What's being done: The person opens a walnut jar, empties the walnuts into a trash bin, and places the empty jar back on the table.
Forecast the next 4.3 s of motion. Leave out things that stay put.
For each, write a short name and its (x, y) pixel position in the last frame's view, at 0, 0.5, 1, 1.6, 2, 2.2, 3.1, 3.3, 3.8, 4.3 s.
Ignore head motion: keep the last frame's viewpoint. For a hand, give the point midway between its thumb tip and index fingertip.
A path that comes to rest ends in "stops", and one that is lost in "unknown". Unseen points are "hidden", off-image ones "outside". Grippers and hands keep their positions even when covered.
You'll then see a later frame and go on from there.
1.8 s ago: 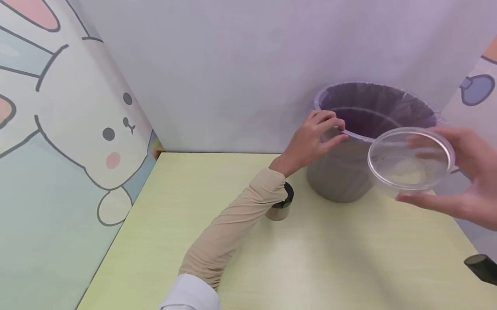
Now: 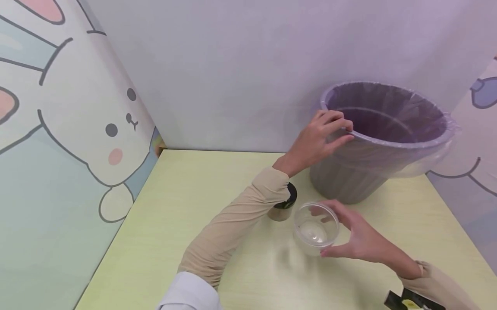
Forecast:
clear plastic tub: (315, 229) (300, 240) (286, 249) (277, 253) stops
left hand: (356, 135) (356, 134) (356, 134) (355, 135) (352, 136) (340, 137) (298, 167) (295, 169) (288, 181) (284, 187)
right hand: (320, 232) (304, 243) (289, 253) (281, 258) (284, 258) (294, 249) (303, 219) (302, 215) (291, 206) (282, 203)

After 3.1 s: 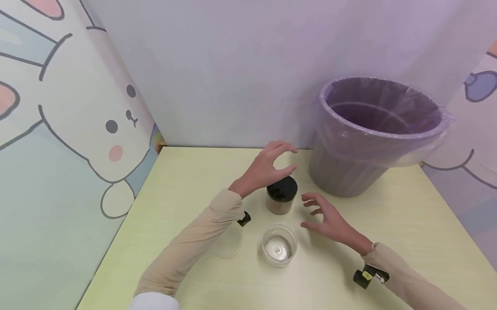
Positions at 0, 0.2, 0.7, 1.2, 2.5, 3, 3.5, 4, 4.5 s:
black round jar lid: (282, 188) (282, 188) (282, 188) (280, 186) (271, 188) (272, 190) (276, 191) (273, 193) (271, 194)
left hand: (299, 160) (295, 162) (289, 174) (285, 180) (282, 192) (278, 184) (277, 199) (282, 197) (281, 194)
right hand: (304, 212) (302, 208) (292, 199) (282, 197) (281, 197) (283, 196) (283, 197) (283, 199) (282, 202)

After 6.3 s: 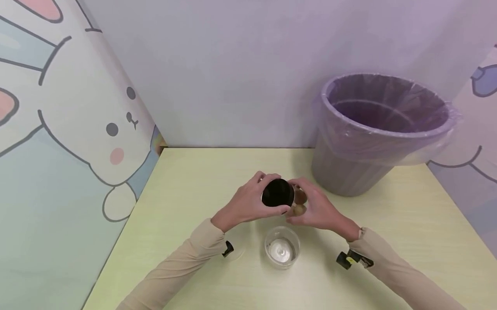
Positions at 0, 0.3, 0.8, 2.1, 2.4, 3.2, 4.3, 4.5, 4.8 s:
black round jar lid: (278, 195) (277, 198) (275, 199) (275, 200) (275, 201) (274, 203) stops
left hand: (286, 196) (285, 205) (286, 202) (282, 202) (279, 210) (280, 207) (281, 212) (280, 213) (281, 208)

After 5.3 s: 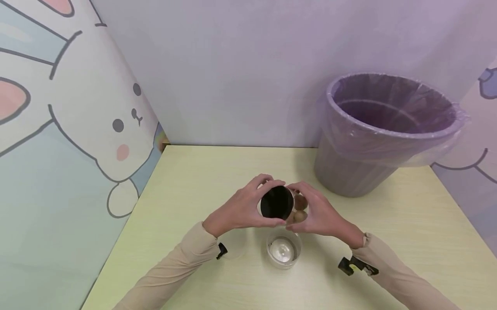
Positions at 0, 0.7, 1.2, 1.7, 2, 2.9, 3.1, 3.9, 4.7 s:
clear walnut jar: (293, 206) (293, 205) (294, 203) (294, 202) (297, 201) (301, 199) (303, 198) (315, 197) (336, 193)
black round jar lid: (276, 203) (274, 202) (266, 200) (253, 199) (249, 198) (239, 201) (237, 201) (237, 206) (236, 208)
left hand: (285, 207) (280, 206) (272, 204) (260, 202) (257, 201) (246, 204) (244, 205) (243, 209) (245, 198)
right hand: (287, 211) (289, 210) (292, 209) (296, 207) (299, 206) (304, 204) (306, 203) (319, 202) (341, 200)

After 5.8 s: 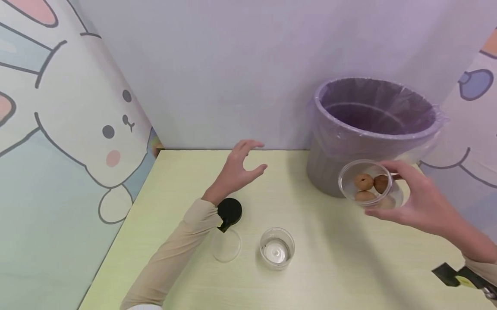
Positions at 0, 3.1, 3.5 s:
left hand: (265, 156) (352, 129) (353, 129)

